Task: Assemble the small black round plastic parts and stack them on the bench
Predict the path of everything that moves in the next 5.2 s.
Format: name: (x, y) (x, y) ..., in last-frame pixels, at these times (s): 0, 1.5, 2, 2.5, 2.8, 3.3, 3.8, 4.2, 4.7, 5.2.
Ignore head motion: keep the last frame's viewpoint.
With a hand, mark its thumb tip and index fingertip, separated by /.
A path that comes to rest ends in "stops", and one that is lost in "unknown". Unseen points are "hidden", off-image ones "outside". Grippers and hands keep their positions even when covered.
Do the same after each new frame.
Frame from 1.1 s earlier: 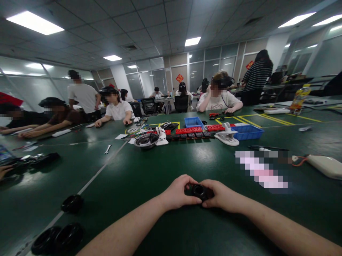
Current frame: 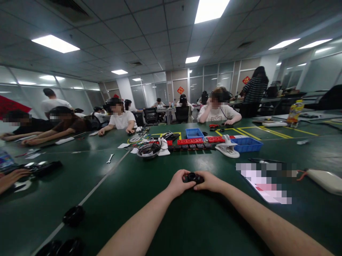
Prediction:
right hand: (195, 187)/(192, 176) (195, 188)/(195, 181) (192, 180)/(196, 177) (192, 183)/(192, 175) (196, 189)/(192, 181) (196, 189)/(192, 181) (195, 189)/(192, 181) (193, 189)/(194, 179) (194, 180)/(196, 177) (196, 189)/(190, 180)

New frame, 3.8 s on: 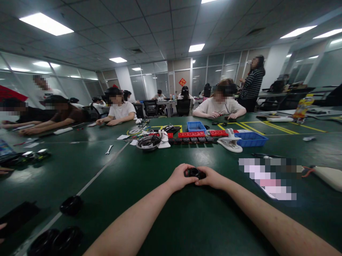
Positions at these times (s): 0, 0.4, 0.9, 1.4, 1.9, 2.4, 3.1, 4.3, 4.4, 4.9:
right hand: (197, 184)/(193, 175) (195, 184)/(196, 174) (195, 174)/(198, 172) (198, 184)/(192, 174) (198, 184)/(192, 175) (196, 184)/(196, 176) (194, 183)/(192, 169) (197, 185)/(197, 177) (196, 185)/(198, 176) (194, 176)/(197, 173)

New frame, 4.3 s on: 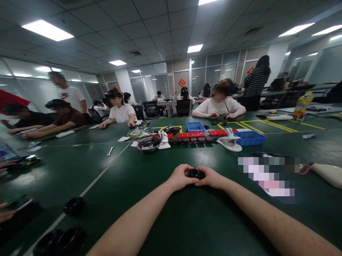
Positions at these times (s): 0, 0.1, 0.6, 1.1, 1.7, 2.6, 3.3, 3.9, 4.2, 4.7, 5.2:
left hand: (198, 182)/(194, 172) (199, 181)/(193, 171) (197, 175)/(189, 168) (195, 178)/(193, 167) (195, 178)/(194, 167) (197, 173)/(190, 167) (196, 180)/(194, 170) (196, 180)/(195, 169) (197, 180)/(195, 171) (197, 175)/(191, 169) (197, 177)/(192, 169)
right hand: (196, 185)/(197, 177) (195, 185)/(198, 176) (193, 176)/(197, 173) (195, 183)/(191, 168) (196, 182)/(191, 175) (190, 178)/(196, 174) (195, 182)/(194, 176) (195, 183)/(192, 176) (195, 183)/(194, 177) (193, 177)/(198, 174) (192, 180)/(195, 174)

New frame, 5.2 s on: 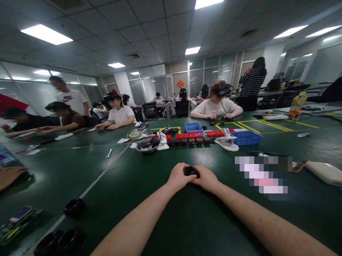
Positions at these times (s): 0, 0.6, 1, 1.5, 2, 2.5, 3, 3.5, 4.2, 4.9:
black round plastic ring: (189, 171) (189, 174) (189, 173) (189, 174) (189, 175) (188, 174) (185, 172) (185, 172) (151, 181) (110, 205)
black round plastic insert: (190, 169) (191, 172) (191, 172) (191, 172) (190, 171) (198, 160) (200, 172) stops
left hand: (195, 177)/(190, 169) (193, 181)/(193, 170) (193, 182)/(193, 170) (194, 181)/(192, 170) (190, 183)/(188, 165) (193, 183)/(189, 175) (191, 180)/(187, 169) (190, 179)/(187, 170) (155, 189)/(152, 180) (107, 217)/(111, 202)
right hand: (190, 180)/(193, 174) (193, 185)/(191, 177) (192, 185)/(191, 177) (192, 184)/(191, 177) (193, 172)/(191, 160) (195, 166)/(196, 156) (198, 180)/(196, 163) (198, 164)/(198, 159) (197, 168)/(198, 162) (197, 169)/(198, 163)

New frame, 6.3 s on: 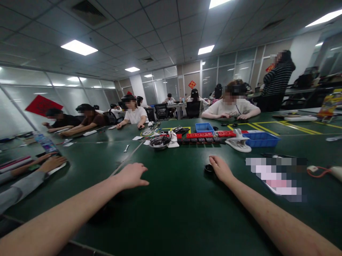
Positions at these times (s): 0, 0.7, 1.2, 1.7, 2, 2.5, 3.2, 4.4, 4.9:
black round plastic insert: (209, 169) (207, 168) (180, 175) (150, 187) (136, 185) (112, 181) (111, 189) (113, 189) (113, 189)
left hand: (150, 184)/(150, 171) (213, 173)/(207, 167) (184, 181)/(182, 172) (151, 194)/(151, 184) (131, 203)/(135, 192) (115, 184)/(119, 178) (113, 193)/(118, 182) (214, 198)/(208, 178) unknown
right hand: (210, 159)/(208, 159) (215, 154)/(210, 157) (213, 156)/(209, 159) (209, 160)/(208, 161) (206, 164)/(206, 162) stops

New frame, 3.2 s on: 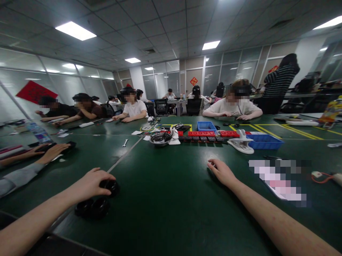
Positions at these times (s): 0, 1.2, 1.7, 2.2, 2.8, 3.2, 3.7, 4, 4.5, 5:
black round plastic assembly: hidden outside outside outside (209, 173) (203, 169) (204, 170) (205, 170) (203, 169) (201, 168)
left hand: (112, 189)/(117, 179) (219, 200)/(211, 178) unknown

